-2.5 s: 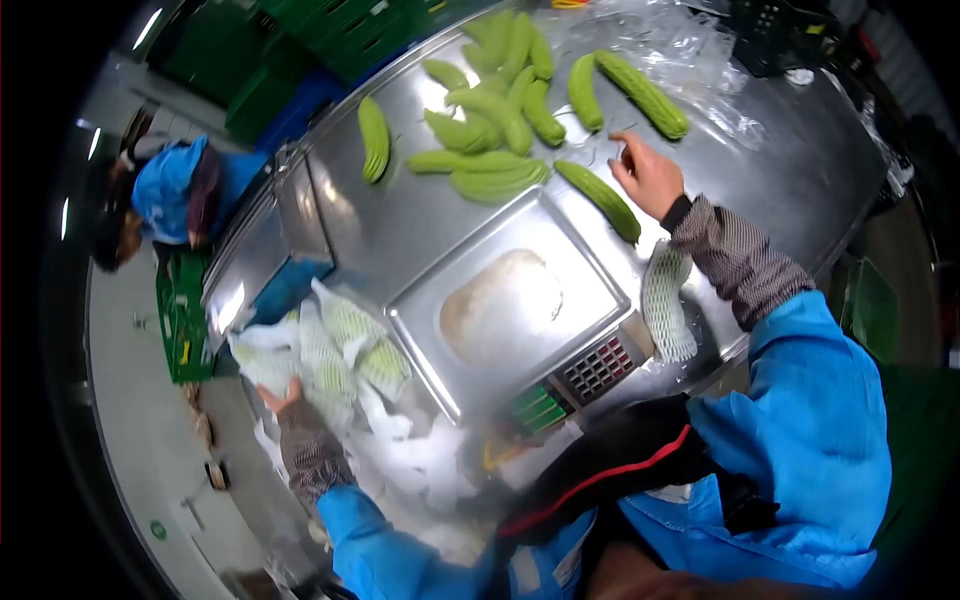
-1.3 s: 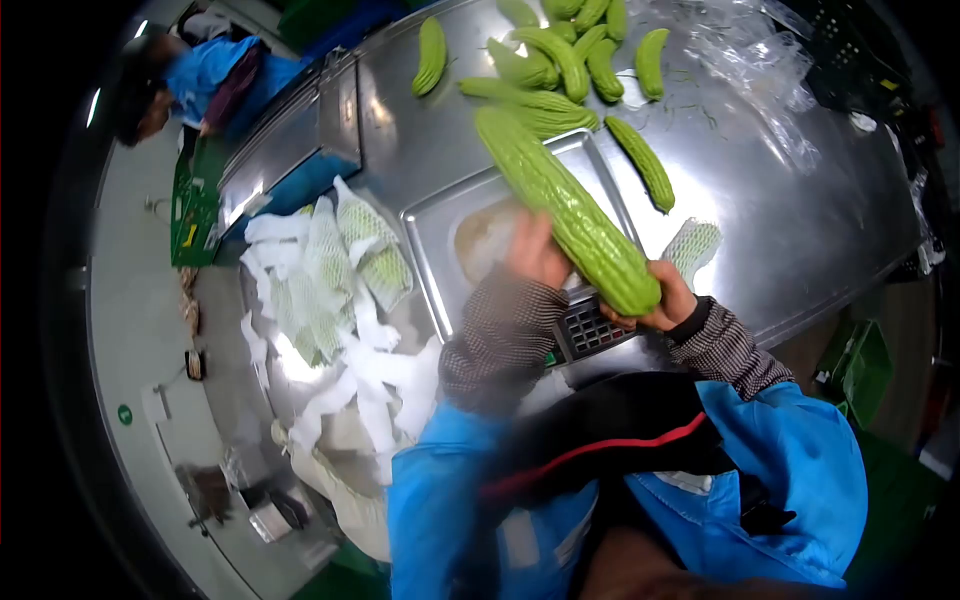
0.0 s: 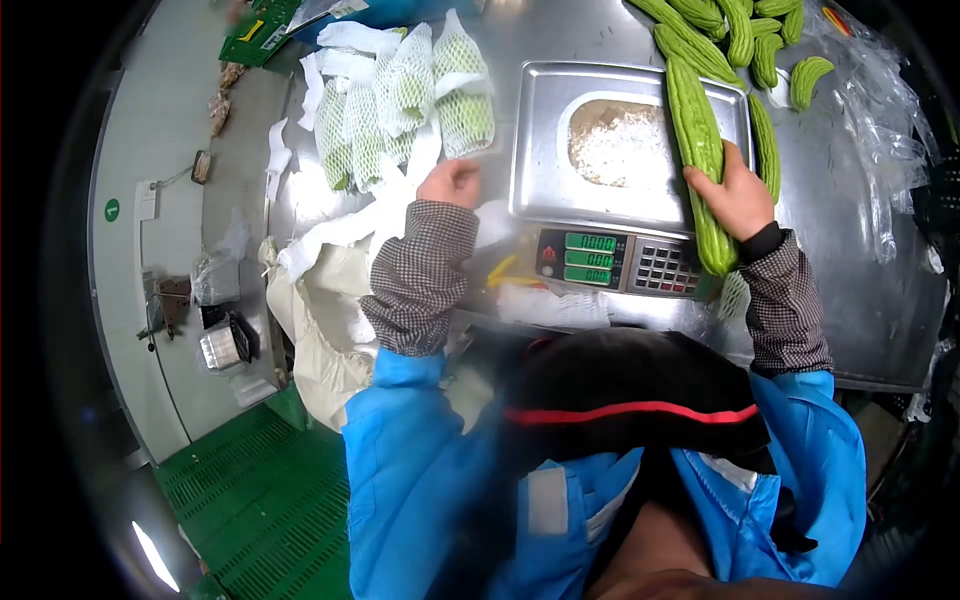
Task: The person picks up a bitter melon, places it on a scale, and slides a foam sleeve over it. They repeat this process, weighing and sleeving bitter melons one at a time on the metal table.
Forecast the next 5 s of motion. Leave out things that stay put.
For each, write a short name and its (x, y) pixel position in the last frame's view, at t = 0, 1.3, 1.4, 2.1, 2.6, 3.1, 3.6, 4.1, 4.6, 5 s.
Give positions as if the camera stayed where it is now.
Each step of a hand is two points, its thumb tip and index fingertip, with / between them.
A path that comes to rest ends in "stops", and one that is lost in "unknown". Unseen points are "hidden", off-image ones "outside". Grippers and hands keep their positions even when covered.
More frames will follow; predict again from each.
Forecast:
large bitter melon: (701, 162) (716, 145) (716, 145) (693, 165) (671, 157) (690, 168) (680, 130) (667, 149) (662, 141) (662, 141)
white foam net sleeve: hidden (648, 247) (676, 202) (657, 110) (614, 78) (631, 72) (662, 128) (666, 160) (642, 117) (642, 117)
white foam net sleeve: (458, 85) (458, 85) (458, 85) (458, 85) (458, 85) (458, 85) (458, 85) (458, 85) (468, 101) (606, 124)
left hand: (485, 179)/(482, 169) (647, 116)/(668, 126) (645, 112)/(648, 115) (679, 87)/(692, 89) (651, 61)/(673, 72) (639, 44)/(650, 67) (689, 149)/(690, 154) (672, 210)/(666, 229) (481, 112)/(466, 101) (580, 142)/(567, 113)
right hand: (692, 168)/(723, 150) (701, 162)/(673, 157) (697, 177)/(679, 173) (711, 86)/(710, 86) (697, 148)/(700, 132) (687, 232)/(705, 165) (678, 223)/(703, 178) (683, 235)/(710, 218) (729, 212)/(739, 208) (655, 131)/(675, 66)

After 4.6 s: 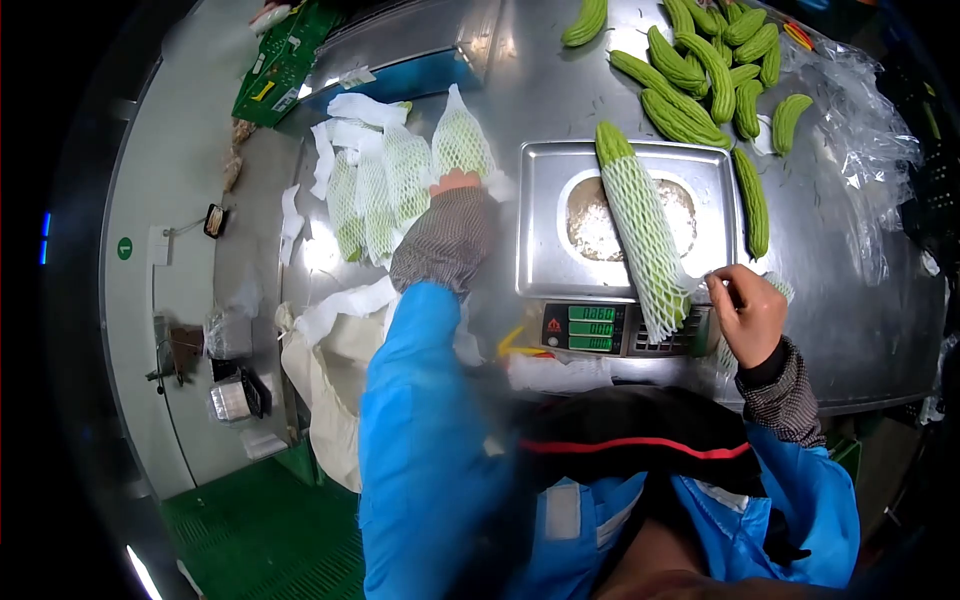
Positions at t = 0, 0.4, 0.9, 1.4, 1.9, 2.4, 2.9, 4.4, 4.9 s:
large bitter melon: (642, 228) (642, 228) (642, 228) (642, 228) (642, 228) (642, 228) (643, 234) (662, 201) (650, 233)
white foam net sleeve: (645, 243) (645, 243) (645, 243) (645, 243) (645, 243) (645, 243) (684, 269) (746, 277) (715, 321)
white foam net sleeve: (473, 183) (597, 218) (642, 333) (603, 311) (609, 310) (683, 263) (616, 193) (645, 162) (635, 184)
left hand: (485, 193)/(470, 182) (576, 232)/(564, 204) (651, 242)/(675, 240) (617, 214)/(652, 221) (620, 222)/(657, 222) (620, 218)/(630, 224) (609, 167)/(625, 165) (661, 200)/(671, 190) (642, 240)/(666, 239)
right hand: (713, 282)/(722, 277) (641, 223)/(657, 157) (664, 243)/(672, 238) (647, 228)/(653, 224) (668, 218)/(673, 215) (681, 213)/(664, 199) (659, 167)/(652, 164) (670, 262)/(690, 221) (694, 248)/(729, 192)

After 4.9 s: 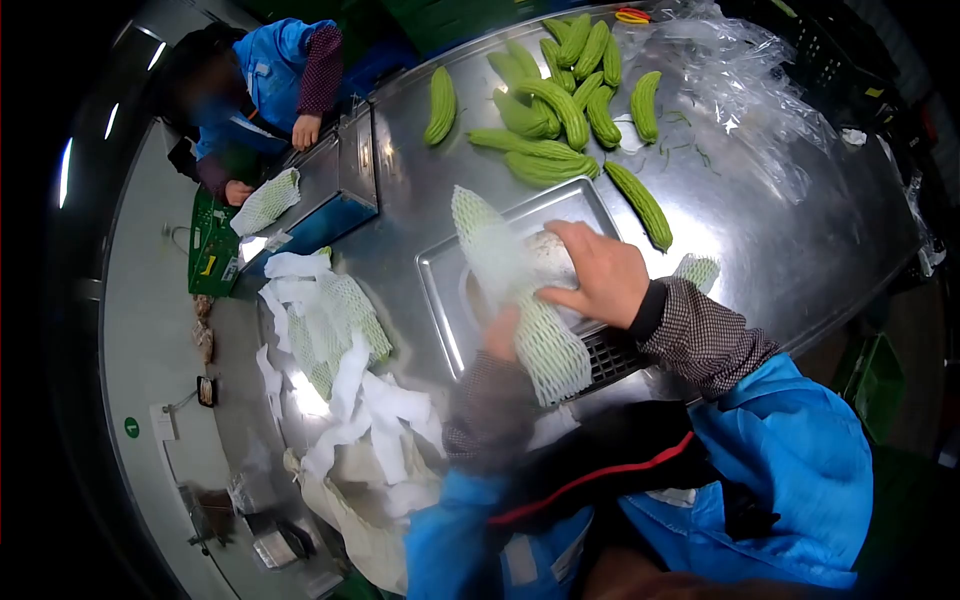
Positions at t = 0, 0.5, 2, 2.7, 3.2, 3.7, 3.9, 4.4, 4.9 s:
large bitter melon: (519, 292) (497, 278) (394, 280) stops
white foam net sleeve: (498, 255) (481, 250) (391, 269) (390, 278) stops
thick bitter melon: (441, 105) (441, 105) (435, 105) (410, 246) (436, 247) (525, 266) (534, 268) (547, 271) (547, 271)
white foam net sleeve: hidden hidden hidden hidden (527, 430) (527, 430) (527, 430) (509, 442) (496, 436)
left hand: (515, 301)/(542, 288) (509, 306)/(501, 283) (398, 318)/(381, 301) (363, 249)/(406, 218) (387, 274)/(423, 245) (410, 358)/(426, 347) (410, 395)/(420, 396) (445, 406)/(454, 411) (426, 410)/(437, 412)
right hand: (543, 291)/(549, 230) (546, 348)/(549, 281) (428, 123)/(451, 123) (469, 267)/(456, 248) (483, 307)/(482, 249) (528, 313)/(542, 282) (543, 320)/(563, 283) (530, 441)/(526, 429) (512, 441)/(504, 423)

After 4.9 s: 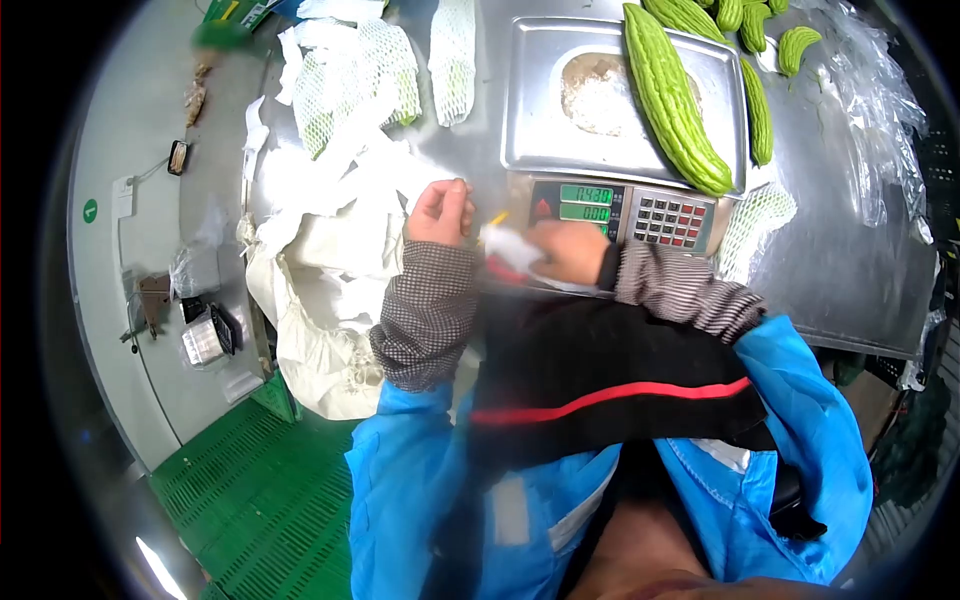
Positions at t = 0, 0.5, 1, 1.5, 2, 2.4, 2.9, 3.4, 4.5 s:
thick bitter melon: (670, 105) (670, 105) (670, 105) (670, 105) (670, 105) (666, 107) (662, 104) (644, 94) (653, 90)
white foam net sleeve: (518, 252) (573, 218) (582, 177) (594, 171) (655, 161) (662, 71) (636, 26) (637, 30) (643, 66)
left hand: (459, 183)/(469, 191) (557, 146)/(559, 137) (601, 70)/(614, 101) (605, 96)/(617, 97) (614, 62)/(624, 70) (629, 43)/(619, 67) (661, 23)/(660, 38) (664, 26)/(654, 38) (634, 55)/(644, 81)
right hand: (536, 265)/(535, 240) (597, 170)/(623, 119) (669, 62)/(678, 52) (660, 69)/(661, 58) (669, 121)/(650, 127) (685, 57)/(677, 54) outside (697, 24)/(680, 32) (686, 191)/(698, 141)

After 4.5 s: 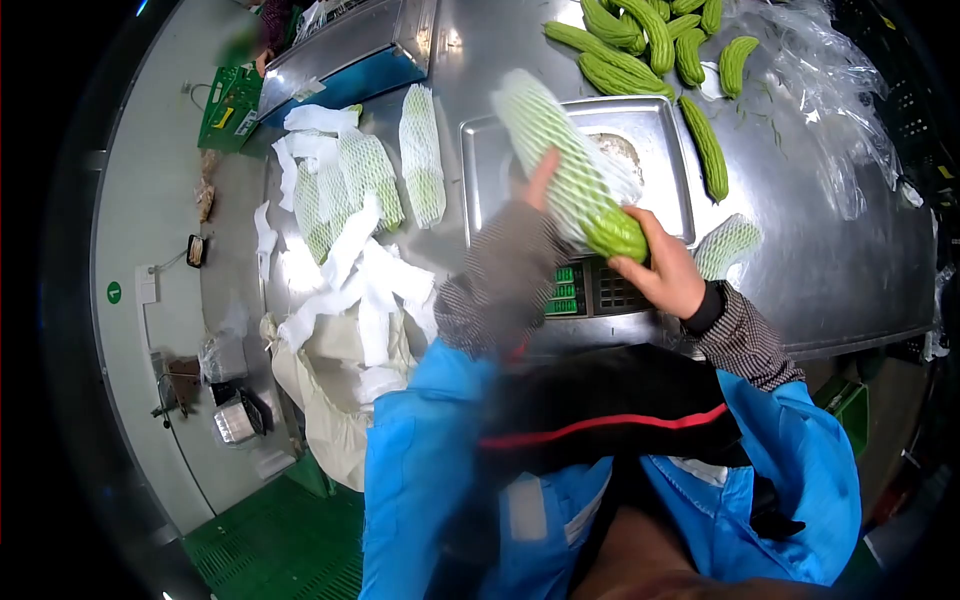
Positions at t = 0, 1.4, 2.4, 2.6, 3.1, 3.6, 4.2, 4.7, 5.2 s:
thick bitter melon: (574, 177) (578, 152) (604, 178) (603, 182) (599, 167) (584, 150) (618, 154) (591, 152) (572, 169)
white foam net sleeve: (561, 157) (578, 147) (624, 215) (622, 208) (628, 196) (626, 185) (642, 193) (598, 204) (580, 246)
white foam net sleeve: hidden (529, 303) (569, 164) (558, 127) (552, 129) (566, 106) (597, 119) (584, 119) (571, 151)
left hand: (551, 149)/(575, 164) (517, 215)/(531, 197) (537, 172)/(525, 150) (532, 160)/(523, 146) (577, 106)/(589, 101) (555, 98)/(577, 91) (564, 131)/(582, 132) (569, 164)/(583, 148) (568, 199)/(570, 182)
right hand: (617, 264)/(624, 213) (550, 224)/(553, 182) (613, 128)/(609, 129) (606, 100)/(608, 95) (596, 86)/(595, 93) (606, 73)/(590, 78) (633, 188)/(633, 161) (587, 214)/(624, 158) (584, 232)/(588, 221)

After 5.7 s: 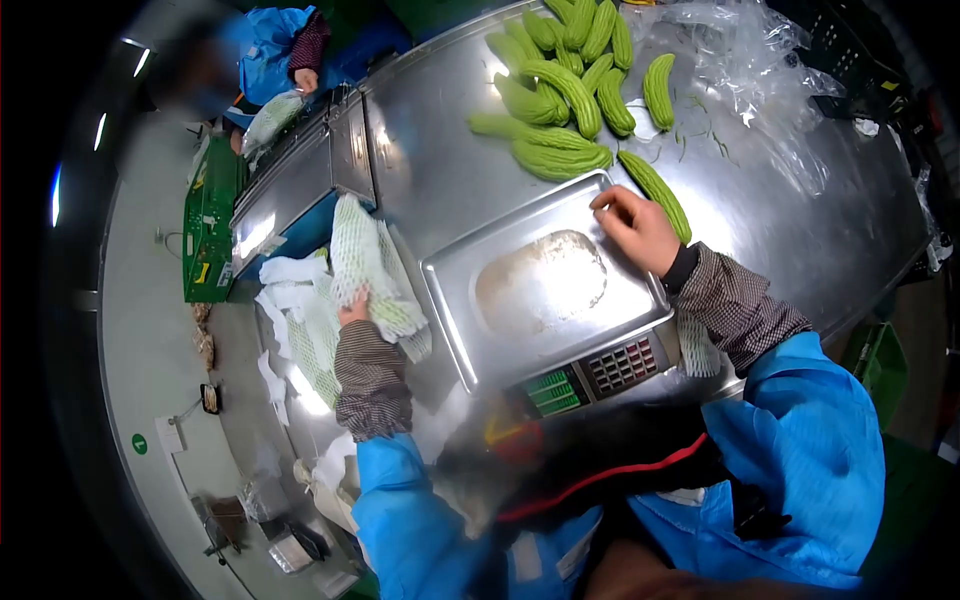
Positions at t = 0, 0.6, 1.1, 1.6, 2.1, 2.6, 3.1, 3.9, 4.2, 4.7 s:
thick bitter melon: (369, 273) (360, 300) stops
white foam net sleeve: (360, 252) (355, 286) stops
long slender bitter melon: (573, 88) (559, 75) (542, 110) (501, 247) (500, 271) (497, 264) (503, 281) (526, 288) (506, 301) (571, 323)
short curved bitter melon: (612, 102) (612, 102) (612, 102) (610, 88) (622, 112) (564, 232) (552, 274) stops
thin dark bitter melon: (658, 193) (658, 193) (658, 193) (658, 193) (658, 193) (658, 193) (653, 185) (585, 254) (578, 237) hidden
left hand: (364, 286)/(353, 293) (358, 302)/(322, 297) (468, 198)/(478, 183) (477, 233)/(511, 235) (479, 261)/(508, 263) (477, 254)/(509, 255) (485, 274)/(510, 273) (518, 275)/(533, 272) (502, 298)/(516, 291) (566, 327)/(567, 309)
right hand: (600, 218)/(600, 211) (575, 108)/(590, 84) (570, 126)/(551, 134) (595, 108)/(619, 87) (629, 134)/(637, 108) (598, 279)/(596, 229) (659, 208)/(667, 173) (595, 262)/(592, 238) (594, 254)/(593, 225) (560, 218)/(560, 198)

